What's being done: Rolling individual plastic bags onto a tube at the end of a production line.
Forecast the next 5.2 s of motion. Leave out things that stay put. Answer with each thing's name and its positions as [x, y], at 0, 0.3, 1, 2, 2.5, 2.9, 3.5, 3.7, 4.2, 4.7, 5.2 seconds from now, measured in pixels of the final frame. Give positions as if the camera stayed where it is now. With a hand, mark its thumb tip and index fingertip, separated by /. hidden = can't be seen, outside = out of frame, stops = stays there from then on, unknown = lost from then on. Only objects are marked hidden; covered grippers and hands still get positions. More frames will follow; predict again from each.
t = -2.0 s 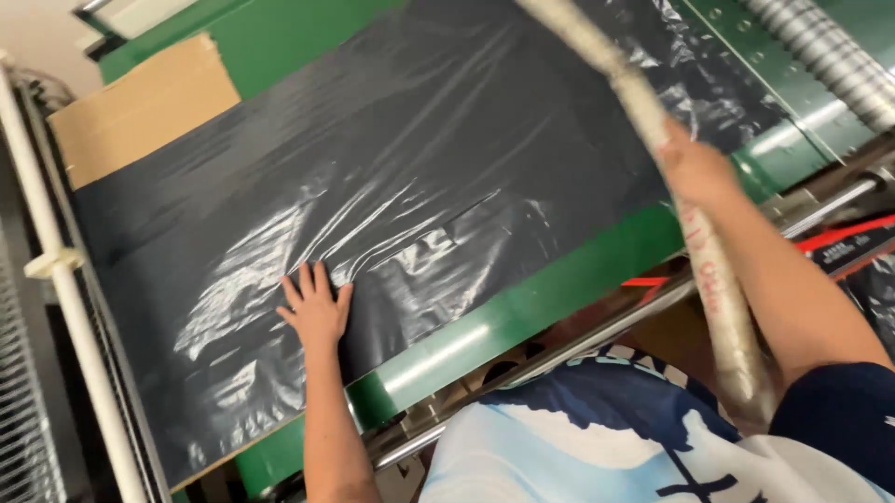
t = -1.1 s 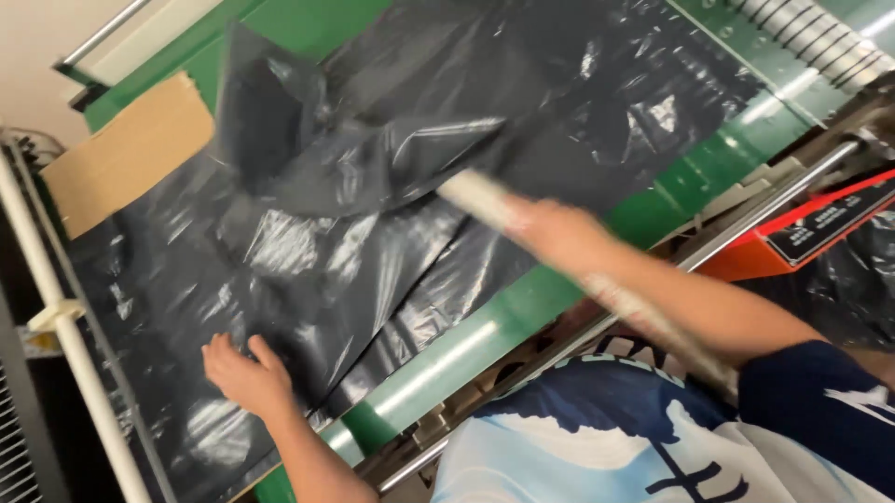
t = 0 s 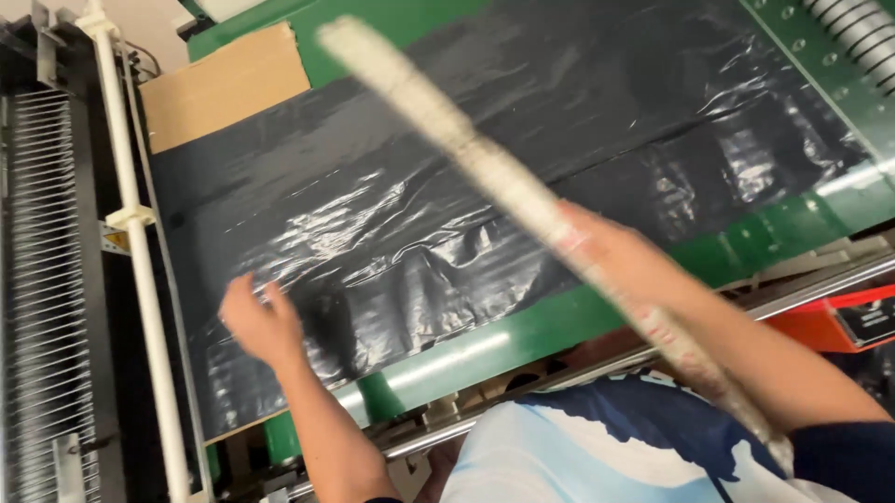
long white wrapped stick: [559, 231] [356, 330] [751, 227] [362, 311] [802, 234] [714, 231] [331, 337] [390, 295] [794, 230] [806, 232] [442, 191]
black plastic bag: hidden [291, 230] [471, 186] [534, 174] hidden hidden hidden hidden hidden hidden hidden
black plastic bag: hidden hidden hidden [266, 225] [467, 189] [463, 198] [487, 189] [487, 189] hidden hidden hidden
black plastic bag: hidden hidden hidden hidden hidden hidden [202, 255] [253, 230] [438, 202] [447, 199] [496, 193]
left hand: [271, 285]/[250, 275] [207, 319]/[201, 319] [368, 270]/[339, 250] [245, 300]/[227, 292] [342, 270]/[312, 253] [361, 272]/[337, 252] [215, 329]/[196, 320] [247, 306]/[231, 300] [364, 272]/[337, 252] [379, 279]/[347, 254] [251, 295]/[229, 290]
right hand: [591, 235]/[571, 197] [455, 342]/[419, 318] [733, 181]/[745, 145] [443, 331]/[413, 308] [803, 198]/[814, 165] [700, 229]/[694, 188] [438, 344]/[399, 324] [463, 325]/[431, 300] [795, 229]/[806, 186] [793, 199]/[811, 166] [580, 293]/[561, 255]

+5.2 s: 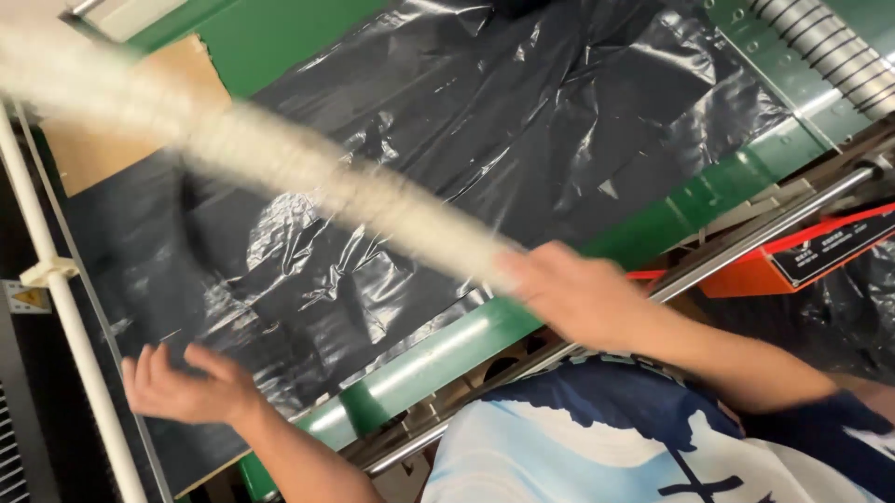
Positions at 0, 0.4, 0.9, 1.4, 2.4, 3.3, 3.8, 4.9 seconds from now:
long white wrapped stick: [378, 203] [560, 201] [648, 169] [542, 181] [648, 166] [508, 229] [539, 220] [663, 189]
black plastic bag: [147, 293] [337, 222] [400, 203] [391, 217] hidden hidden hidden hidden
black plastic bag: hidden hidden hidden hidden [384, 198] [429, 223] hidden hidden
black plastic bag: hidden hidden hidden hidden hidden hidden [349, 244] [475, 203]
left hand: [192, 344]/[167, 341] [259, 310]/[224, 303] [338, 299]/[302, 280] [277, 306]/[250, 294] [370, 208]/[335, 189] [78, 306]/[40, 279] [229, 272]/[211, 268] [255, 244]/[222, 222]
right hand: [530, 284]/[507, 247] [551, 205]/[534, 165] [632, 150]/[632, 117] [525, 182]/[522, 140] [628, 161]/[639, 120] [531, 241]/[509, 192] [524, 227]/[506, 190] [638, 150]/[635, 98]

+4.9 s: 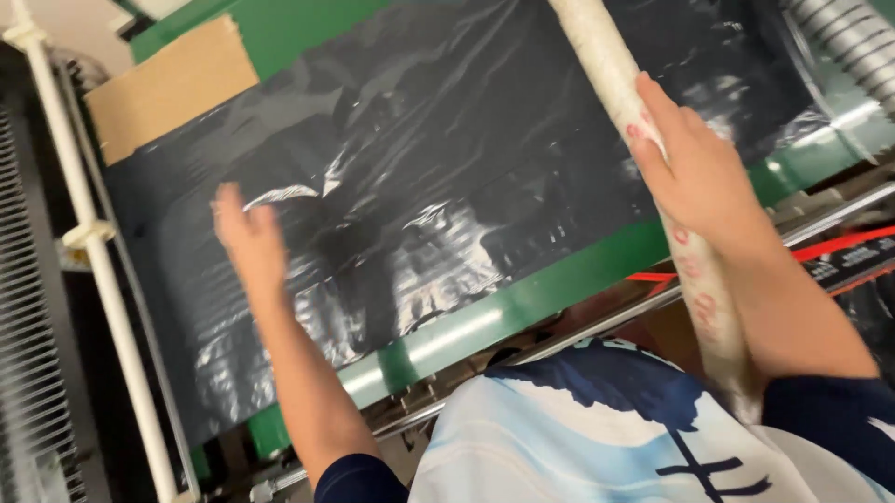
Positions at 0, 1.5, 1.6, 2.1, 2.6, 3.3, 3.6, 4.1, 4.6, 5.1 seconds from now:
long white wrapped stick: [664, 182] [536, 226] [533, 227] [307, 322] [275, 357] [685, 177] [676, 195] [424, 234] [271, 386] [317, 331]
black plastic bag: hidden hidden hidden hidden [258, 256] [389, 194] [375, 202] [363, 228] stops
left hand: [265, 214]/[235, 191] [298, 288]/[275, 272] [297, 287]/[274, 271] [212, 313]/[214, 301] [240, 288]/[229, 294] [372, 283]/[341, 255] [369, 289]/[350, 265] [249, 282]/[240, 271] [130, 378]/[128, 367] [175, 331]/[174, 333]
right hand: [639, 140]/[643, 86] [578, 272]/[569, 232] [581, 269]/[570, 229] [409, 327]/[375, 293] [379, 350]/[345, 335] [676, 144]/[684, 111] [656, 162]/[656, 131] [486, 269]/[467, 230] [397, 384]/[357, 369] [399, 347]/[364, 328]

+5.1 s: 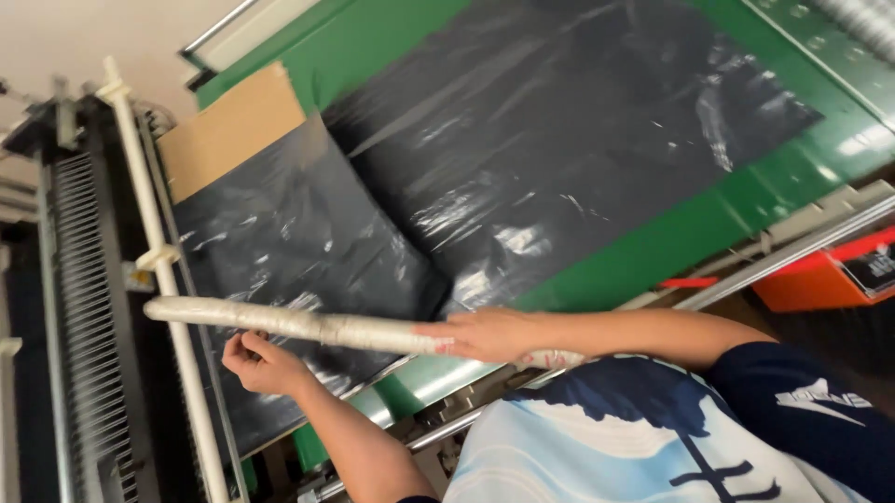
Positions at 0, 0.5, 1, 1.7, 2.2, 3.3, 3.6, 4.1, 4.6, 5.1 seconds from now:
long white wrapped stick: [371, 333] [751, 198] [738, 206] [363, 337] [721, 166] [366, 341] [632, 236] [616, 228] [722, 195] [394, 324]
black plastic bag: [294, 265] [427, 217] [434, 224] [562, 169] hidden hidden hidden hidden hidden hidden
black plastic bag: hidden hidden hidden [315, 261] [445, 200] [504, 189] hidden hidden hidden hidden
black plastic bag: hidden hidden hidden hidden hidden [264, 282] [375, 229] [443, 211] [442, 223] [592, 165]
left hand: [240, 339]/[238, 341] [379, 286]/[352, 271] [387, 292]/[359, 275] [253, 340]/[239, 339] [385, 286]/[353, 271] [263, 333]/[241, 334] [328, 297]/[299, 293] [393, 293]/[358, 276] [388, 291]/[357, 270] [268, 338]/[245, 338]
right hand: [447, 347]/[413, 331] [733, 170]/[734, 135] [717, 178]/[718, 141] [434, 348]/[405, 329] [707, 127]/[705, 100] [442, 347]/[409, 334] [600, 212]/[598, 188] [634, 238]/[632, 212] [704, 136]/[707, 103] [482, 334]/[451, 314]

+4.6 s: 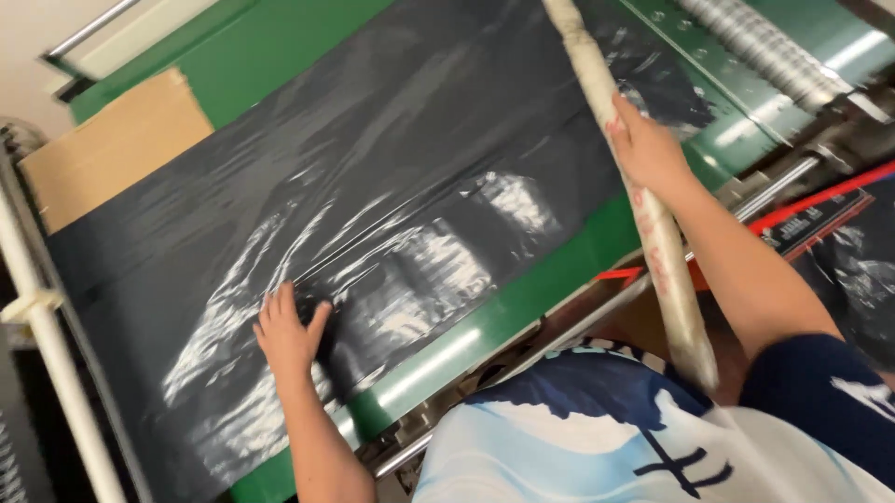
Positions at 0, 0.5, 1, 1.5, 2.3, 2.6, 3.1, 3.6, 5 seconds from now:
long white wrapped stick: [636, 182] [334, 336] [654, 177] [610, 188] [424, 255] [667, 159] [642, 187] [303, 373] [667, 155]
black plastic bag: [378, 224] [522, 157] hidden hidden hidden hidden hidden hidden hidden
black plastic bag: hidden [275, 249] [362, 220] [372, 226] [503, 131] hidden hidden hidden hidden
black plastic bag: hidden hidden hidden hidden [214, 295] [345, 234] [370, 227] [410, 223] hidden
left hand: [324, 302]/[287, 283] [186, 369]/[157, 373] [308, 303]/[269, 293] [297, 305]/[262, 295] [240, 322]/[201, 326] [362, 293]/[328, 270] [401, 303]/[379, 281] [142, 408]/[131, 390] [355, 216]/[323, 208]
right hand: [617, 128]/[617, 98] [429, 335]/[396, 319] [645, 150]/[642, 120] [589, 158]/[582, 120] [457, 273]/[441, 249] [653, 151]/[654, 114] [622, 184]/[617, 147] [412, 364]/[374, 341] [651, 116]/[661, 91]

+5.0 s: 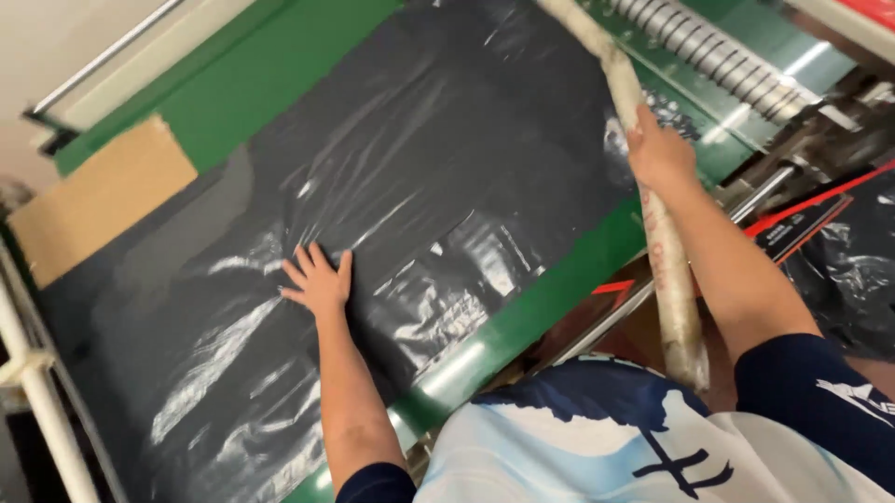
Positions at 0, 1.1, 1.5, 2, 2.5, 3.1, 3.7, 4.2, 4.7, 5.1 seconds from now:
long white wrapped stick: [647, 168] [638, 204] [604, 218] [254, 419] [565, 246] [583, 234] [286, 453] [630, 236] [609, 197] [341, 335]
black plastic bag: hidden hidden hidden [90, 467] [245, 345] [319, 294] [380, 265] hidden hidden hidden
black plastic bag: hidden hidden hidden hidden hidden hidden [119, 447] [320, 297] [344, 287] [345, 294]
left hand: [344, 249]/[311, 242] [338, 294]/[302, 283] [371, 300]/[339, 280] [193, 404]/[159, 409] [269, 349]/[234, 345] [355, 328]/[328, 309] [195, 395]/[176, 397] [285, 349]/[249, 343] [333, 340]/[293, 323] [241, 370]/[196, 368]
right hand: [627, 131]/[635, 106] [631, 197]/[627, 164] [589, 201]/[580, 169] [426, 398]/[389, 375] [541, 238]/[535, 209] [587, 243]/[578, 206] [439, 423]/[400, 401] [592, 201]/[587, 172] [598, 186]/[599, 155] [473, 336]/[441, 306]

